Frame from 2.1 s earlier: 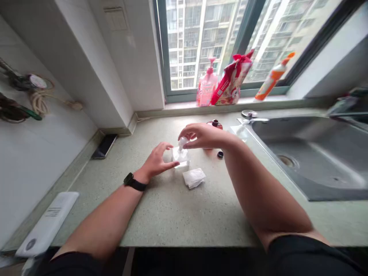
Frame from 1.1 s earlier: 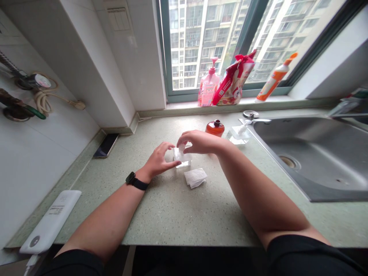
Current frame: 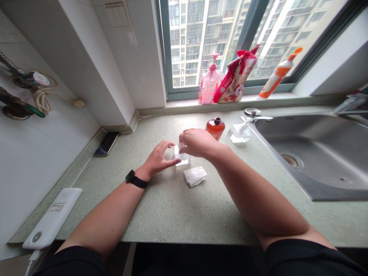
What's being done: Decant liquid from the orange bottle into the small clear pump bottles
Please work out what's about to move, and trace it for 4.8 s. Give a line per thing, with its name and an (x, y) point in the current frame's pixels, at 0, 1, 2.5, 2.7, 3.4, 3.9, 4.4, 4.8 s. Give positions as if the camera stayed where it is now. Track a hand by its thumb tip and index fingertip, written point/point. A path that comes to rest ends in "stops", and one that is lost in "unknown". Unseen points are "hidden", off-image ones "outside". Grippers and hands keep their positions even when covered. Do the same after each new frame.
right hand: (181, 152)/(182, 147) (181, 151)/(182, 148) (184, 150)/(177, 147) (179, 153)/(185, 148) (182, 153)/(177, 142) (179, 154)/(177, 145) (176, 136)/(176, 140) (178, 132)/(182, 140)

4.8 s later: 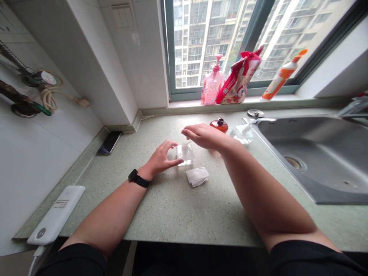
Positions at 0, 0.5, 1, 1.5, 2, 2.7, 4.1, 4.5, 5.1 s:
small clear square bottle: (185, 157) (185, 157) (185, 157) (185, 158) (186, 158) (196, 147) hidden (257, 143) (257, 143)
white pump head: (186, 143) (185, 146) (185, 145) (186, 144) (186, 145) (199, 136) hidden (260, 139) (260, 139)
orange bottle: (219, 126) (219, 126) (219, 126) (219, 126) (219, 126) (219, 126) (219, 126) (219, 126) (191, 141)
left hand: (184, 161)/(179, 148) (184, 161)/(179, 149) (184, 161)/(179, 148) (184, 161)/(179, 148) (185, 161)/(179, 149) (179, 153)/(178, 144) (179, 152)/(179, 150) (180, 154)/(180, 149) (182, 158)/(177, 139)
right hand: (182, 132)/(184, 140) (187, 150)/(177, 142) (186, 150)/(180, 147) (185, 153)/(184, 150) (184, 153)/(185, 149) (198, 142)/(196, 139) unknown

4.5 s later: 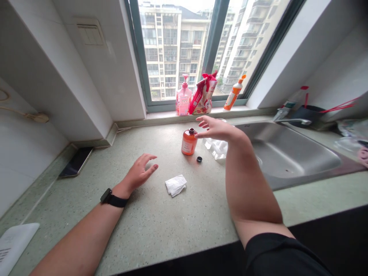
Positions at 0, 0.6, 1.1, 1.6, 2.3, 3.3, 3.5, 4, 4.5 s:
orange bottle: (189, 143) (164, 152) (157, 156) (157, 157) stops
black bottle cap: (199, 159) (199, 159) (199, 159) (192, 155) (179, 147) (175, 154) (176, 157) stops
left hand: (158, 165)/(158, 160) (160, 169)/(154, 151) stops
right hand: (196, 137)/(196, 122) (170, 153)/(161, 133) (183, 144)/(185, 139) (186, 154)/(184, 153) (181, 147)/(185, 149) (173, 156)/(175, 155) (175, 153)/(178, 160) (175, 159)/(175, 157) (174, 160)/(174, 156)

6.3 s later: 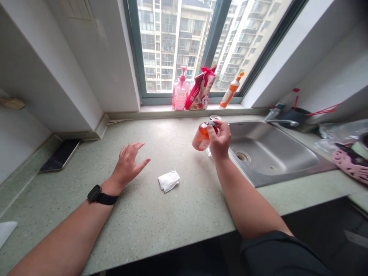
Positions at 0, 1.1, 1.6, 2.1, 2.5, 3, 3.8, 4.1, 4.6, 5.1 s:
orange bottle: (202, 136) (196, 142) (196, 141) (196, 141) (196, 141) (196, 141) (196, 141) (194, 142) (151, 153) (145, 152)
black bottle cap: (212, 125) (201, 131) (201, 130) (201, 130) (201, 130) (201, 130) (200, 128) (199, 130) (161, 143) (156, 146)
left hand: (148, 159)/(145, 144) (145, 155)/(144, 146) (146, 155)/(145, 162) (149, 158)/(143, 169) (150, 159)/(143, 170) (149, 159)/(143, 169) (149, 159)/(146, 168) (149, 159)/(145, 165) (154, 166)/(143, 143) (152, 161)/(143, 144)
right hand: (208, 126)/(210, 119) (184, 142)/(187, 133) (168, 155)/(168, 156) (168, 158)/(168, 159) (167, 159)/(168, 160) (167, 160)/(167, 161) (197, 125)/(201, 126) (193, 129)/(199, 130) (159, 142)/(161, 143) (156, 147)/(157, 146)

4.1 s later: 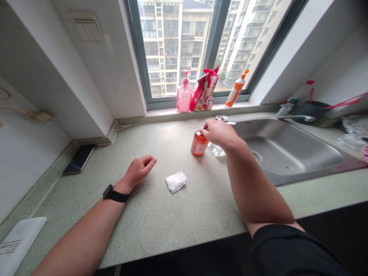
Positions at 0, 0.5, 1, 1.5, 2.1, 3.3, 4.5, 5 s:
orange bottle: (200, 143) (158, 155) (153, 155) (153, 155) (150, 151) (151, 153) (144, 149) (144, 149)
black bottle cap: (204, 131) (167, 146) (163, 148) (160, 150) (161, 149) (160, 147) (192, 145) (191, 148)
left hand: (156, 161)/(153, 167) (161, 167)/(150, 146) (159, 163)/(150, 147) (159, 162)/(150, 148) (152, 158)/(146, 144) (156, 160)/(147, 144) (144, 153)/(131, 140) (170, 182)/(177, 175)
right hand: (198, 130)/(204, 132) (165, 145)/(167, 145) (162, 150)/(164, 149) (163, 152)/(156, 150) (160, 153)/(162, 147) (167, 147)/(158, 147) (193, 149)/(190, 145) (200, 138)/(198, 134)

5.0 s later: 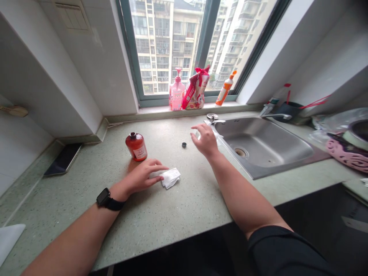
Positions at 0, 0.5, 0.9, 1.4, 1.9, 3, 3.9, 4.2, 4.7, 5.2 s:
small clear square bottle: (210, 144) (211, 144) (201, 150) (159, 163) (160, 164) (161, 164) (161, 164) (160, 164) stops
white pump head: (215, 137) (215, 137) (206, 140) (164, 156) (161, 156) (161, 156) (162, 155) (161, 155) (167, 149) (178, 143)
folded white tissue: (170, 178) (169, 180) (161, 186) stops
left hand: (164, 178)/(170, 172) (169, 185)/(173, 185) (169, 182)/(168, 183) (165, 171)/(158, 153) (163, 170)/(158, 155) stops
right hand: (192, 135)/(191, 130) (211, 140)/(214, 140) (202, 144)/(210, 145) (161, 158)/(164, 155) (158, 160)/(160, 155) (163, 160)/(163, 156) (160, 159)/(161, 155) (158, 161)/(158, 155) (165, 154)/(163, 150) (175, 148)/(175, 142)

